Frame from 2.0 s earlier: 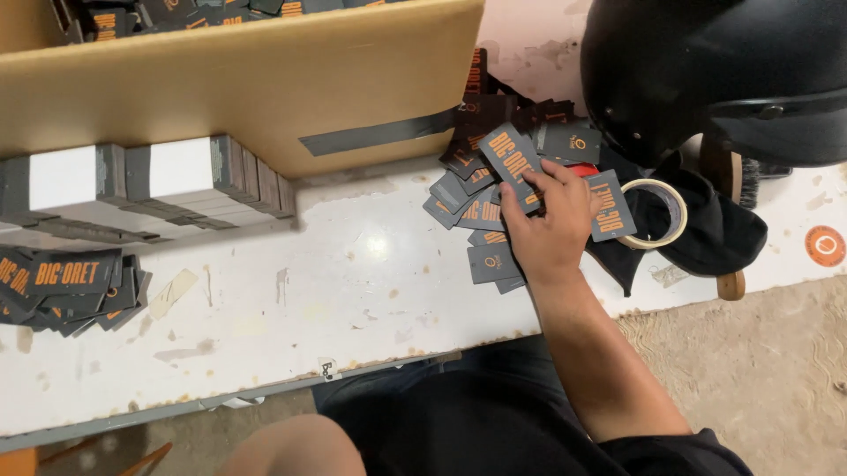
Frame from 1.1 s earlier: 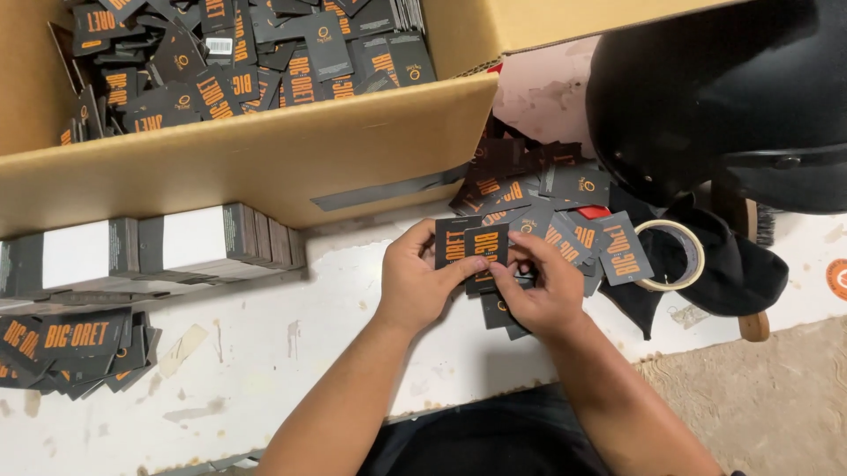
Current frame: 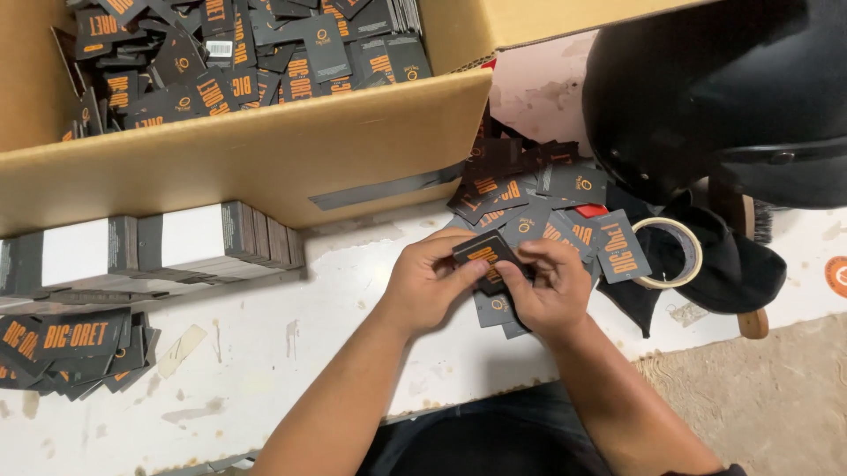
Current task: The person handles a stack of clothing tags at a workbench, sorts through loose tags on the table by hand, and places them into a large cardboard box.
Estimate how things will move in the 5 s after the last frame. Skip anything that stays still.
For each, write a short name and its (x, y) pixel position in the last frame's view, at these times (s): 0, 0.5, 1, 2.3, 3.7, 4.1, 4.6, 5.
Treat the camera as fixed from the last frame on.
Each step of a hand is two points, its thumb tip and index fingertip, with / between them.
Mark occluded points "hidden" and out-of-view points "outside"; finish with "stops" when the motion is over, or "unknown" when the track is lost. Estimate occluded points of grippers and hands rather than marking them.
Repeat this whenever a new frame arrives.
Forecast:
stack of black and orange tags: (479, 262) (414, 239) (396, 238) (429, 234) (398, 246) (399, 243) (391, 231) (428, 248)
small bunch of black tags: hidden hidden (462, 232) (500, 212) (418, 250) hidden hidden hidden
small bunch of black tags: hidden hidden hidden hidden hidden (446, 268) (453, 245) (452, 230)
left hand: (486, 265)/(488, 242) (413, 232)/(423, 195) (397, 248)/(414, 197) (439, 253)/(448, 212) (427, 239)/(425, 200) (396, 225)/(416, 195) (415, 242)/(415, 203) (429, 260)/(445, 217)
right hand: (505, 264)/(526, 247) (503, 238)/(481, 209) (478, 258)/(441, 233) (534, 185)/(530, 178) (468, 305)/(440, 271) (457, 291)/(417, 269) (470, 245)/(474, 206) (454, 245)/(465, 207)

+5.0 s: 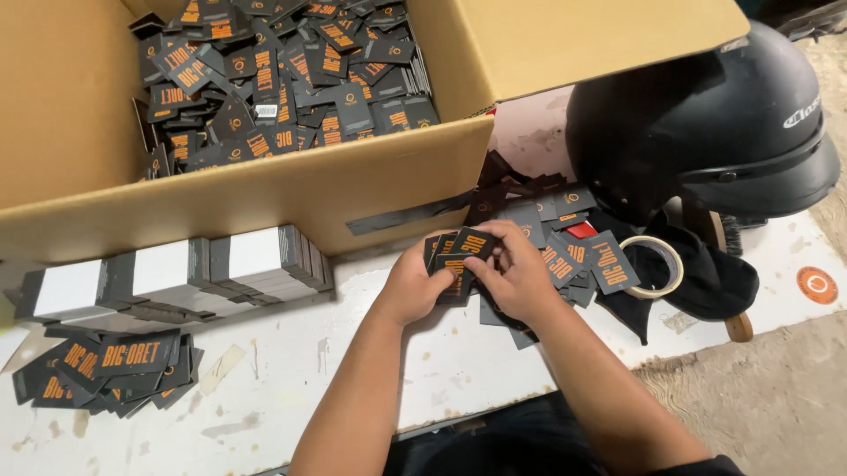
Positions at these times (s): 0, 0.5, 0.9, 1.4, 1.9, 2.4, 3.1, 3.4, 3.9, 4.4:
stack of black and orange tags: (449, 263) (451, 276) (467, 280) (470, 281) (411, 261) (402, 248) (448, 254) (447, 250) (470, 277) (452, 281)
black BIG-ORET tag: hidden hidden hidden hidden (460, 284) (463, 270) (455, 251) hidden hidden hidden
left hand: (451, 273)/(462, 237) (455, 276)/(461, 221) (460, 265)/(467, 223) (484, 295)/(466, 282) (418, 280)/(404, 264) (414, 277)/(397, 254) (459, 269)/(437, 254) (458, 262)/(434, 247) (481, 298)/(460, 274) (458, 269)/(442, 261)
right hand: (471, 260)/(479, 227) (453, 337)/(450, 230) (461, 320)/(483, 216) (466, 318)/(500, 217) (459, 304)/(468, 272) (456, 288)/(457, 255) (462, 281)/(462, 261) (457, 297)/(460, 260) (461, 319)/(477, 278) (453, 321)/(459, 270)

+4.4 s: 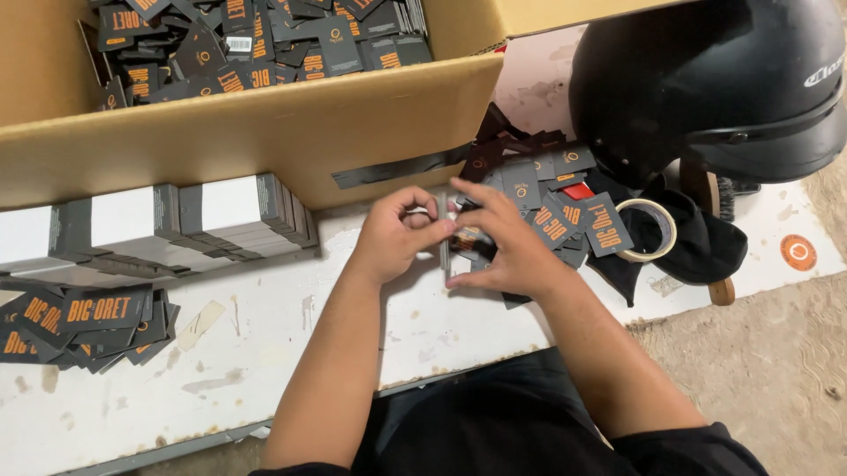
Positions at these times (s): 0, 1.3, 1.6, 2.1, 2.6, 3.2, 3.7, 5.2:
stack of black and orange tags: (445, 238) (418, 213) (431, 214) (450, 221) (464, 237) (432, 225) (425, 213) (444, 213)
black BIG-ORET tag: hidden (457, 227) (475, 212) (457, 221) hidden hidden hidden hidden
left hand: (452, 225)/(434, 217) (422, 220)/(393, 204) (438, 225)/(409, 192) (461, 226)/(429, 169) (471, 236)/(461, 192) (441, 228)/(432, 179) (440, 224)/(427, 175) (450, 212)/(436, 174)
right hand: (444, 279)/(452, 226) (451, 246)/(443, 209) (471, 225)/(474, 203) (464, 227)/(465, 213) (453, 281)/(472, 205) (472, 254)/(465, 211) (468, 247)/(462, 212) (473, 269)/(472, 218)

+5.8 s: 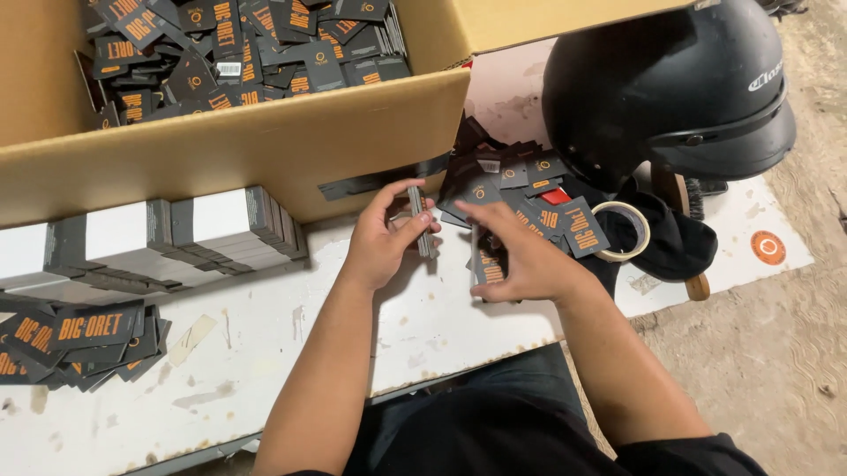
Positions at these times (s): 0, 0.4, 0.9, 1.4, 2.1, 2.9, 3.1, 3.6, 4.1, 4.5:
stack of black and orange tags: (420, 221) (445, 242) (451, 244) (452, 244) (448, 253) (435, 237) (432, 233) (450, 242) (439, 239) (443, 240)
black BIG-ORET tag: (478, 251) (461, 248) (457, 249) hidden hidden hidden hidden hidden hidden hidden
black BIG-ORET tag: hidden hidden hidden hidden hidden (485, 274) (479, 250) (455, 247) hidden hidden
left hand: (430, 215)/(424, 184) (447, 224)/(456, 206) (454, 237)/(458, 204) (464, 254)/(448, 195) (461, 247)/(448, 202) (442, 222)/(437, 197) (441, 220)/(435, 194) (459, 239)/(448, 205) (452, 227)/(443, 197) (456, 233)/(449, 200)
right hand: (475, 295)/(460, 210) (470, 245)/(463, 234) (480, 253)/(448, 204) (442, 306)/(479, 188) (435, 298)/(469, 195) (476, 294)/(497, 273) (481, 280)/(490, 261) (457, 263)/(464, 248) (506, 247)/(530, 214) (520, 245)/(545, 204)

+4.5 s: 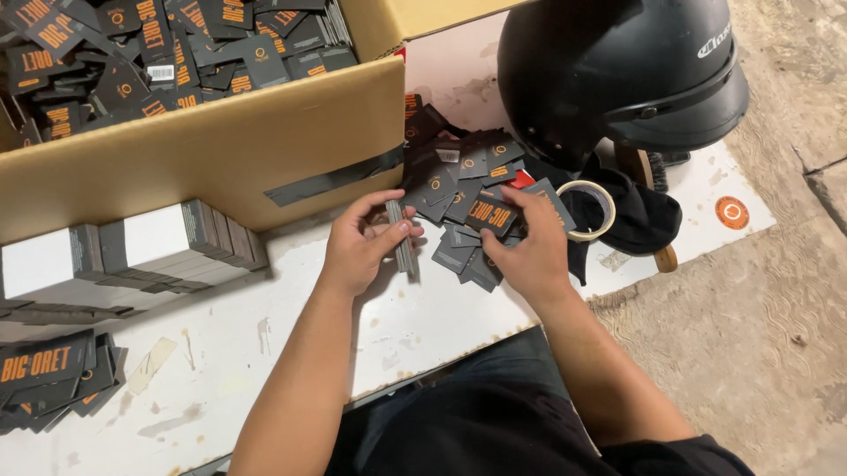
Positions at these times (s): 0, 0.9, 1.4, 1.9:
stack of black and orange tags: (401, 237) (412, 268) (393, 241) (397, 244)
black BIG-ORET tag: (492, 214) (423, 266) hidden hidden
left hand: (413, 228)/(404, 194) (424, 264)/(424, 205) (404, 233)/(401, 201) (407, 238)/(406, 206)
right hand: (483, 234)/(503, 190) (427, 254)/(436, 219) (495, 213)/(488, 202) (468, 236)/(499, 195)

